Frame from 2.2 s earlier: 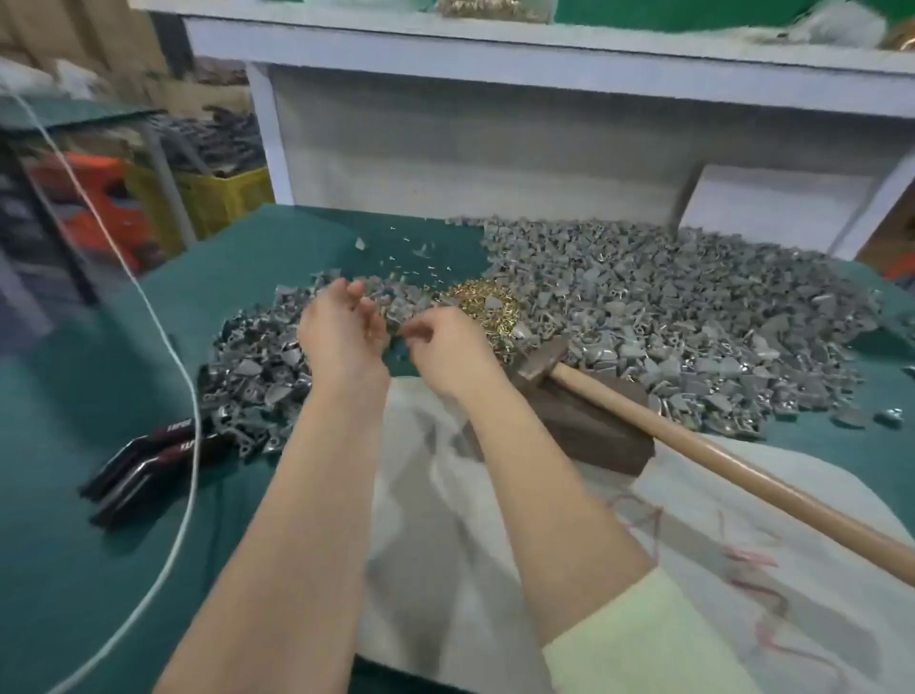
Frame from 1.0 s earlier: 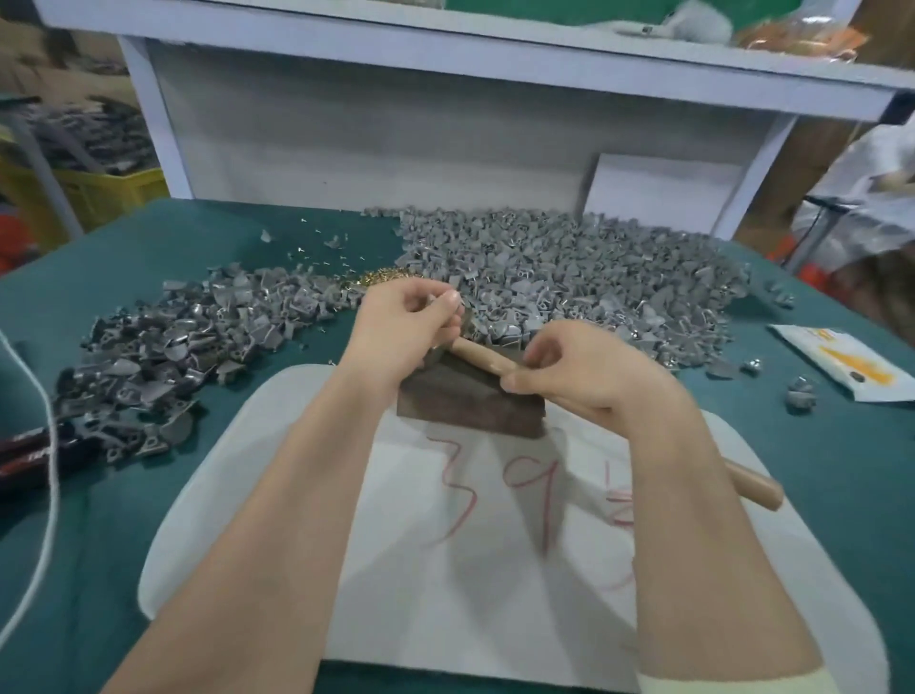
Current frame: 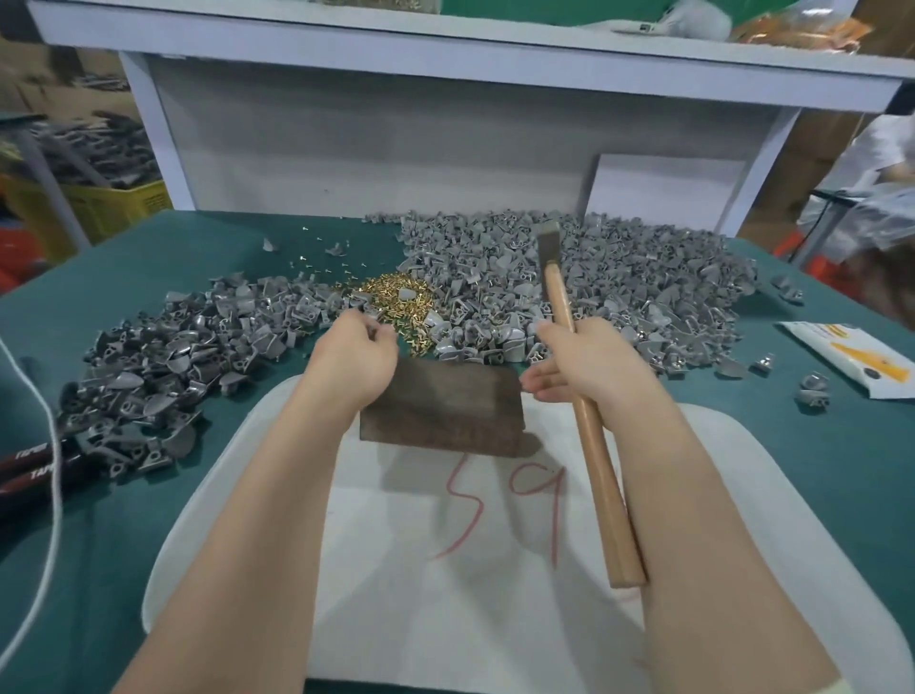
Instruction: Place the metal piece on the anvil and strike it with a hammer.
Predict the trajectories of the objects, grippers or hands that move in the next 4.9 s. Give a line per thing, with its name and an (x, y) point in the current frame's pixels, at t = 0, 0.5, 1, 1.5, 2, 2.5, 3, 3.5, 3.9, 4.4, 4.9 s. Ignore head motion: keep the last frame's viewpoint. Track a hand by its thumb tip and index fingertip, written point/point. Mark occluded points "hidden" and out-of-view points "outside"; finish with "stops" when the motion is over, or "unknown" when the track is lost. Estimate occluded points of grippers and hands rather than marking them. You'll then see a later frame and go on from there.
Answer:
wooden-handled hammer: (583, 393) (584, 406) (572, 414) (567, 406) stops
small grey metal piece: (418, 328) (443, 350) (453, 388) (369, 295) (407, 304) (428, 350) (454, 356) (450, 354) (465, 357) (466, 382) (472, 383)
dark steel anvil block: (443, 406) (453, 423) stops
tiny brass pin: hidden hidden hidden hidden hidden (460, 292) (464, 322) (460, 330) (490, 341) hidden hidden
left hand: (389, 320)/(385, 330) (458, 352)/(454, 343) (461, 390)/(455, 378) (370, 289)/(367, 297) (402, 305)/(400, 308) (444, 342)/(446, 344) (468, 331)/(470, 338) (454, 334)/(457, 336) (484, 348)/(489, 342) (429, 340)/(439, 340) (476, 386)/(463, 384)
right hand: (539, 321)/(543, 342) (551, 355)/(573, 365) (538, 361)/(568, 353) (419, 349)/(423, 342) (409, 342)/(411, 335) (473, 292)/(455, 292) (466, 326)/(467, 315) (462, 337)/(451, 333) (502, 328)/(491, 337) (544, 326)/(528, 328) (483, 305)/(474, 316)

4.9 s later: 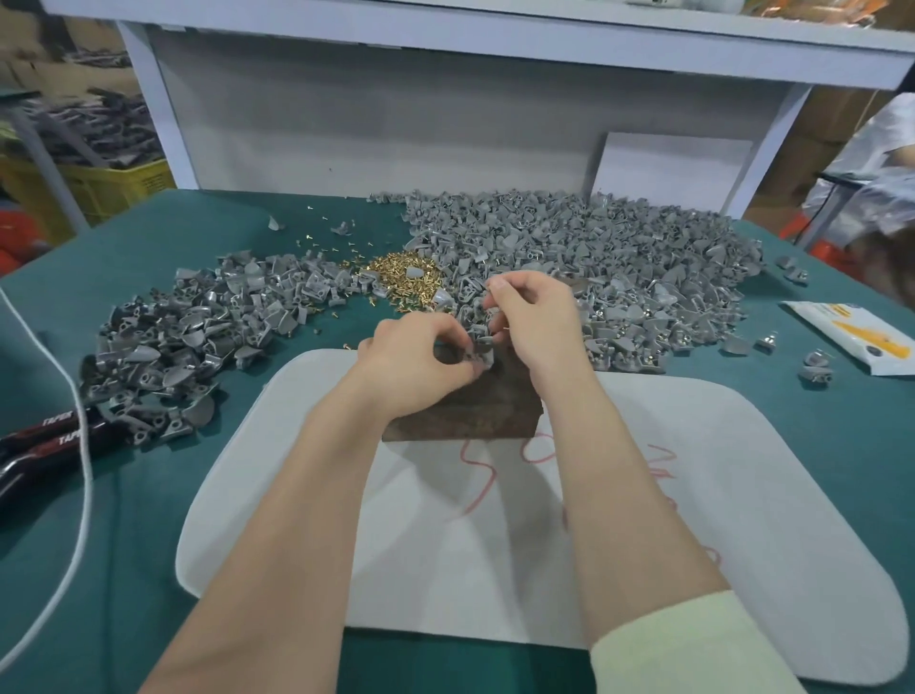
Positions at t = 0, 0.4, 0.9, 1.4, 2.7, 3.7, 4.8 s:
dark steel anvil block: (466, 396) (466, 396) (466, 396) (466, 396) (467, 417) (478, 384) (478, 384)
left hand: (487, 359)/(474, 358) (477, 356)/(471, 357) (483, 367)/(476, 362) (473, 354)/(465, 353) (473, 346)/(460, 348) (459, 357)/(457, 355) (472, 340)/(470, 344)
right hand: (493, 281)/(485, 291) (519, 253)/(511, 260) (505, 273)/(498, 278) (479, 329)/(481, 345) (530, 333)/(525, 355) (484, 314)/(484, 325) (474, 333)/(470, 337)

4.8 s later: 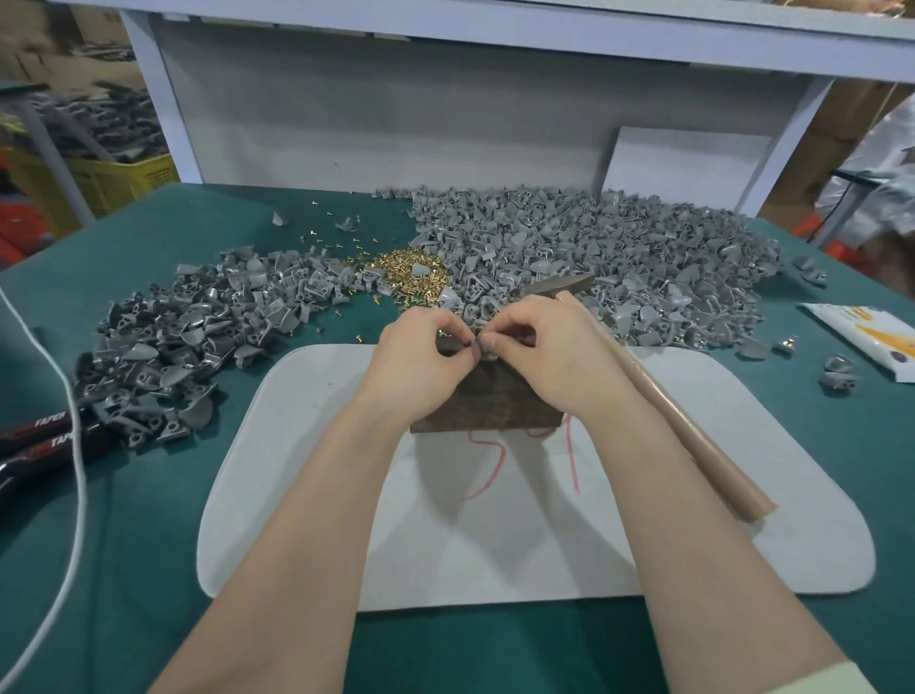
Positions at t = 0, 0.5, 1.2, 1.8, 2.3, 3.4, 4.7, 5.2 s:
wooden-handled hammer: (649, 386) (649, 386) (649, 386) (649, 386) (650, 382) (630, 341) (557, 332) (525, 329)
small grey metal piece: (485, 348) (475, 348) (478, 349) (480, 348) (490, 346) (452, 335) (474, 349) (466, 350)
left hand: (480, 342)/(478, 346) (481, 345)/(473, 346) (479, 343)/(473, 347) (477, 341)/(472, 342) (476, 342)/(474, 346) (441, 331)/(436, 334) (470, 344)/(472, 340) (472, 345)/(472, 346)
right hand: (482, 334)/(478, 339) (482, 332)/(480, 338) (479, 337)/(483, 340) (483, 332)/(483, 339) (597, 363)/(626, 383) (567, 331)/(532, 270) (509, 330)/(487, 322) (468, 337)/(459, 326)

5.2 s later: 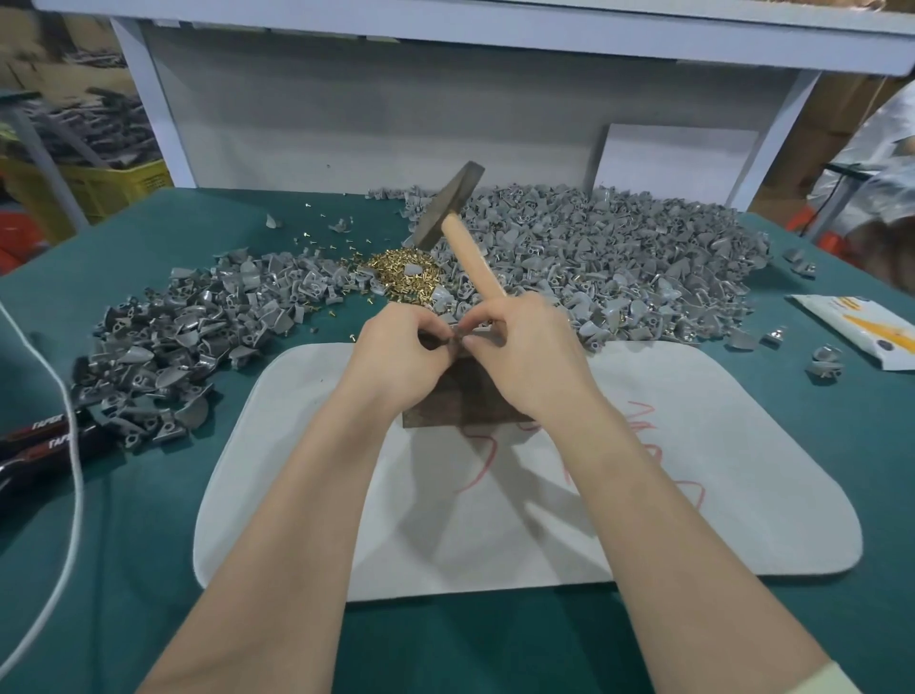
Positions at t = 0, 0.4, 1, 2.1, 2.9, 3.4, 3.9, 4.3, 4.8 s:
wooden-handled hammer: (512, 323) (504, 326) (506, 332) (513, 331) (504, 331) (500, 331) (516, 330) (565, 336) (572, 366)
small grey metal piece: (457, 346) (456, 343) (459, 346) (462, 346) (458, 345) (461, 342) (465, 340) (409, 291) (421, 300)
left hand: (463, 341)/(462, 342) (462, 346)/(452, 347) (462, 346)/(454, 346) (461, 343)/(453, 346) (465, 343)/(454, 343) (460, 343)/(455, 345) (457, 343)/(453, 346) (405, 284)/(401, 293) (414, 293)/(411, 297)
right hand: (459, 333)/(450, 323) (459, 334)/(458, 330) (460, 335)/(462, 336) (462, 324)/(459, 329) (467, 324)/(463, 328) (465, 321)/(459, 322) (483, 315)/(463, 311) (528, 304)/(531, 323) (539, 313)/(557, 317)

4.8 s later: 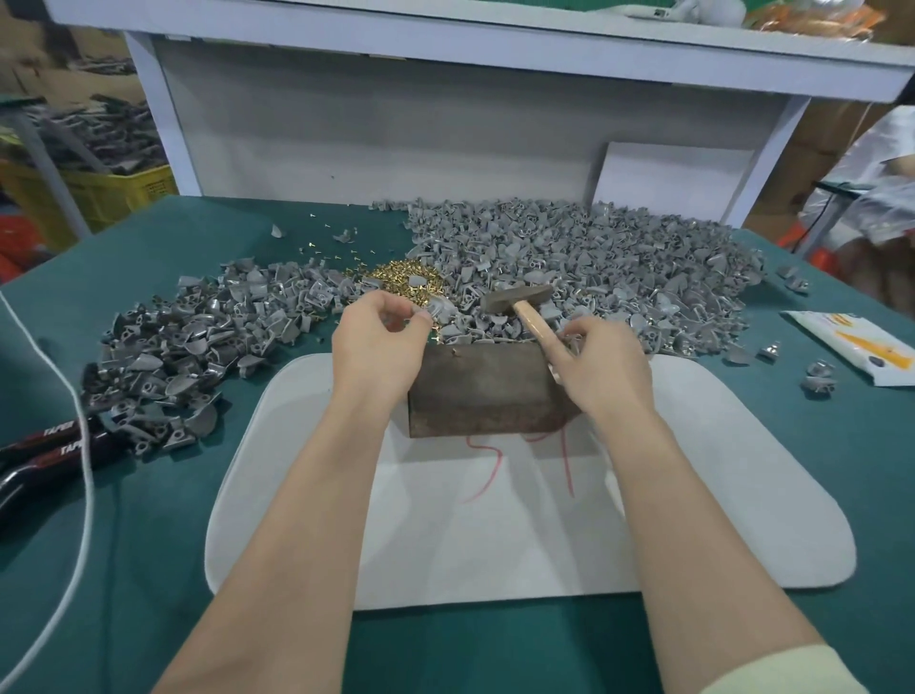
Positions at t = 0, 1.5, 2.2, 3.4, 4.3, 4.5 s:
small grey metal piece: (429, 312) (481, 355) stops
left hand: (422, 305)/(419, 310) (478, 354)/(477, 357) (479, 354)/(481, 353) (476, 351)/(475, 353) stops
right hand: (543, 326)/(560, 330) (478, 343)/(476, 343) (484, 336)/(479, 342) (484, 345)/(479, 350) (509, 335)/(483, 338) (491, 338)/(480, 335)

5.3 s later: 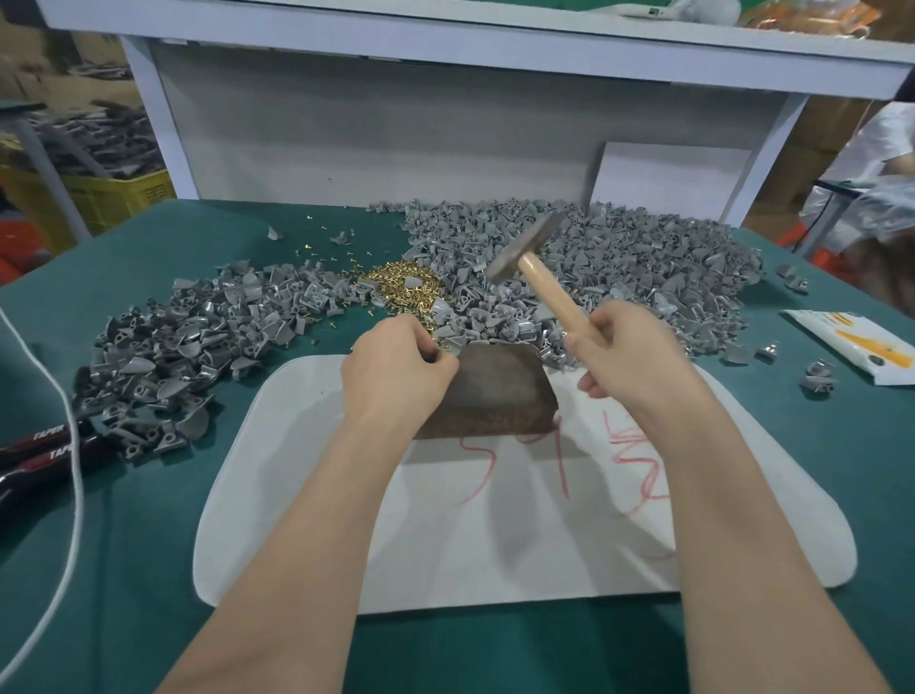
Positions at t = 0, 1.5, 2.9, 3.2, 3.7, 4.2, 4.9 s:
wooden-handled hammer: (600, 346) (539, 352) (601, 336) (617, 357) (613, 354) (602, 370) (540, 357)
small grey metal piece: (449, 352) (477, 361) (456, 351) (446, 350) (445, 348) (445, 350) (486, 368)
left hand: (439, 349)/(437, 352) (476, 364)/(469, 362) (443, 349)/(441, 357) (430, 345)/(428, 346) (432, 346)/(428, 348) (431, 347)/(431, 353) (488, 370)/(483, 371)
right hand: (568, 333)/(574, 339) (482, 351)/(483, 354) (556, 332)/(527, 282) (571, 354)/(540, 308) (567, 351)/(535, 300) (554, 368)/(519, 318) (489, 358)/(488, 357)

